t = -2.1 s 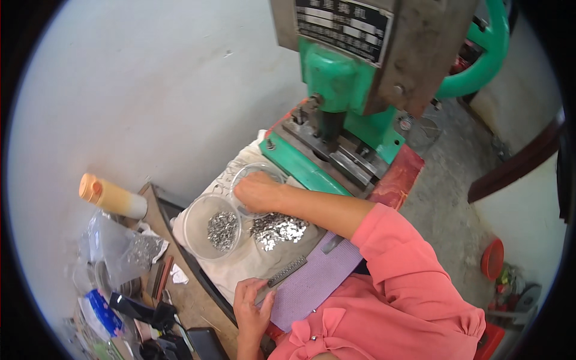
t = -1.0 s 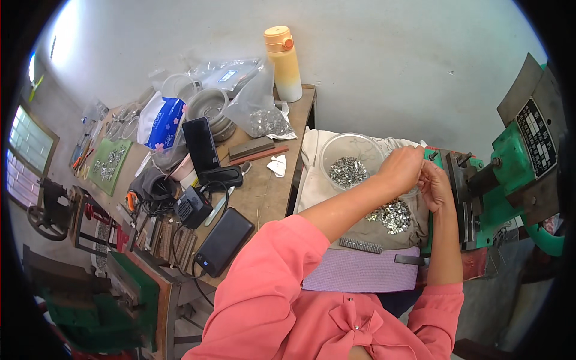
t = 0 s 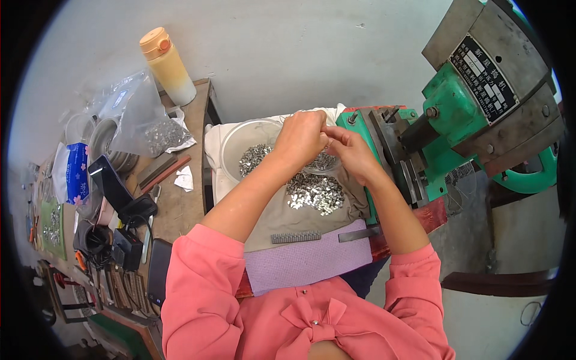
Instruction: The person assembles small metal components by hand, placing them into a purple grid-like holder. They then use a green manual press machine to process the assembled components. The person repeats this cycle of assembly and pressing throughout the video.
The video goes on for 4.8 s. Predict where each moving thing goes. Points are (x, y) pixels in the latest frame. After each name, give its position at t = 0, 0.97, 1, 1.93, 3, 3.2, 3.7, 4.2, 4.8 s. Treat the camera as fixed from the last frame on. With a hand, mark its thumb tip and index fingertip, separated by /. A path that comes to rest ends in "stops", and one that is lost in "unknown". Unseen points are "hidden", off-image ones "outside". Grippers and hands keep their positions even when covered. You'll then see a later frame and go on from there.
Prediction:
left hand: (323, 136)/(316, 131) (327, 125)/(321, 121) (329, 124)/(323, 121) (318, 147)/(315, 132) (277, 257)/(277, 241) (274, 258)/(271, 241) (269, 259)/(269, 247) stops
right hand: (324, 137)/(317, 129) (331, 120)/(322, 123) (334, 119)/(324, 121) (326, 126)/(324, 129) (298, 224)/(301, 221) (299, 226)/(302, 222) (306, 227)/(306, 221) (299, 230)/(300, 226) (274, 244)/(279, 241)

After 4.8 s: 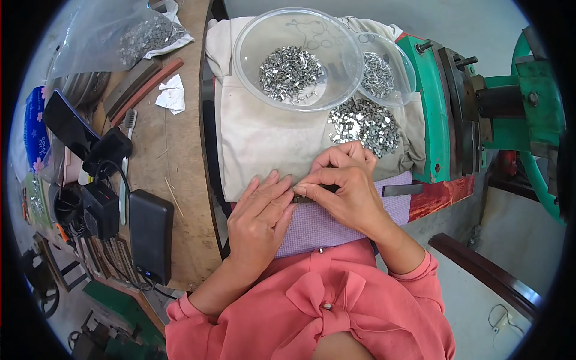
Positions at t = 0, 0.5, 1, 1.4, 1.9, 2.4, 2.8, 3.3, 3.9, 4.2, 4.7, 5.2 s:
right hand: (300, 191)/(305, 185) (302, 193)/(307, 185) (308, 195)/(311, 186) (309, 195)/(313, 186) (312, 195)/(317, 185) (321, 195)/(325, 186) (320, 195)/(324, 186) (326, 191)/(328, 183) (330, 193)/(333, 186) (331, 195)/(335, 185) (336, 195)/(341, 186) (340, 195)/(345, 187)

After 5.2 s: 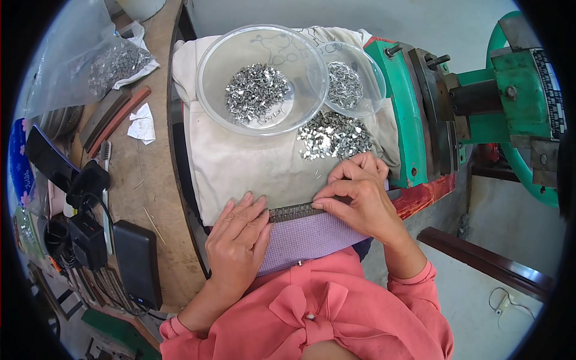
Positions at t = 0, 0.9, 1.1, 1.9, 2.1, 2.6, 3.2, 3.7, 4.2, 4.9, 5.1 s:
right hand: (317, 209)/(321, 200) (325, 205)/(325, 198) (321, 206)/(322, 199) (325, 203)/(330, 197) (330, 203)/(333, 197) (330, 204)/(333, 199) (357, 89)/(362, 85) (309, 190)/(309, 182) (290, 213)/(296, 205) (290, 209)/(294, 203) (292, 208)/(295, 201)

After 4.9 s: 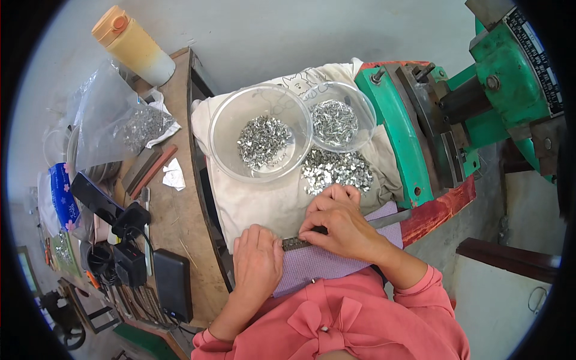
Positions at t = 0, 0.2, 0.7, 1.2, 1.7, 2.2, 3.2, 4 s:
left hand: (278, 242)/(274, 239) (271, 243)/(266, 241) (317, 176)/(309, 178) (280, 181)/(282, 174) (277, 254)/(274, 243) (271, 244)/(273, 238) (270, 221)/(270, 209) (268, 218)/(268, 205)
right hand: (303, 238)/(306, 232) (304, 237)/(306, 231) (338, 242)/(341, 233) (364, 245)/(368, 240) (363, 249)/(365, 246) (366, 239)/(368, 235) (306, 229)/(303, 222) (298, 240)/(297, 234)

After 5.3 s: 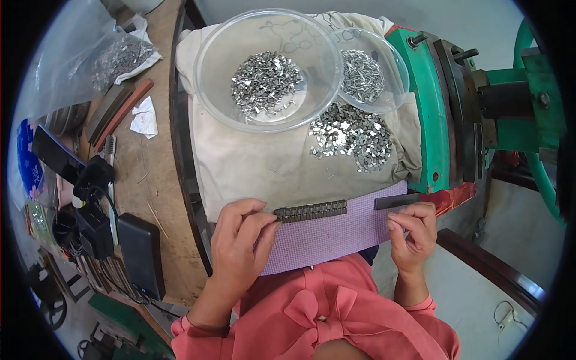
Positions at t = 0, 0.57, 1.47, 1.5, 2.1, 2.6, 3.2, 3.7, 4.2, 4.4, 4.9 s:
left hand: (268, 224)/(267, 218) (273, 225)/(270, 216) (294, 239)/(318, 220) (295, 239)/(319, 219) (270, 239)/(269, 218) (273, 229)/(270, 209) (281, 226)/(276, 215) (279, 224)/(275, 213) stops
right hand: (383, 222)/(389, 216) (391, 217)/(402, 202) (381, 216)/(386, 207) (381, 216)/(387, 207) (397, 215)/(407, 195) (400, 212)/(408, 195) (398, 210)/(407, 194) (397, 208)/(407, 192) (396, 208)/(405, 193) (396, 208)/(405, 194) (391, 211)/(401, 198)

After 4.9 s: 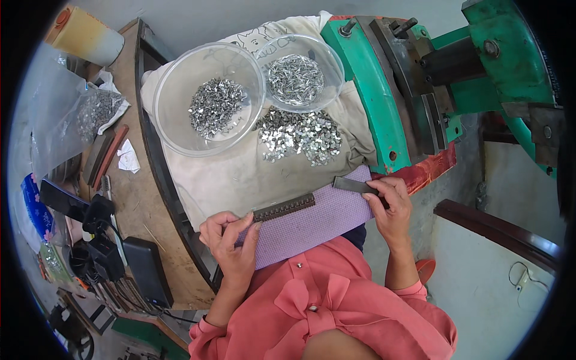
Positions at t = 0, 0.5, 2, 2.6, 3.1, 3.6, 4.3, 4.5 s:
slotted metal jig bar: (284, 208) (284, 208) (294, 215) (427, 166) (435, 173) (420, 117) (422, 118) (420, 127)
flat metal strip: (356, 186) (354, 186) (294, 210) (430, 163) (437, 172) (423, 115) (424, 118) (423, 124)
left hand: (256, 227)/(248, 218) (257, 227)/(251, 216) (273, 228)/(265, 214) (395, 155)/(413, 141) (427, 141)/(430, 137) (406, 146)/(429, 123) (400, 146)/(428, 126) (399, 157)/(423, 111)
right hand: (364, 196)/(371, 182) (361, 198)/(368, 184) (323, 210)/(321, 197) (426, 183)/(441, 174) (426, 184)/(439, 180) (433, 136)/(437, 121) (436, 112)/(431, 115) (438, 114)/(431, 112)

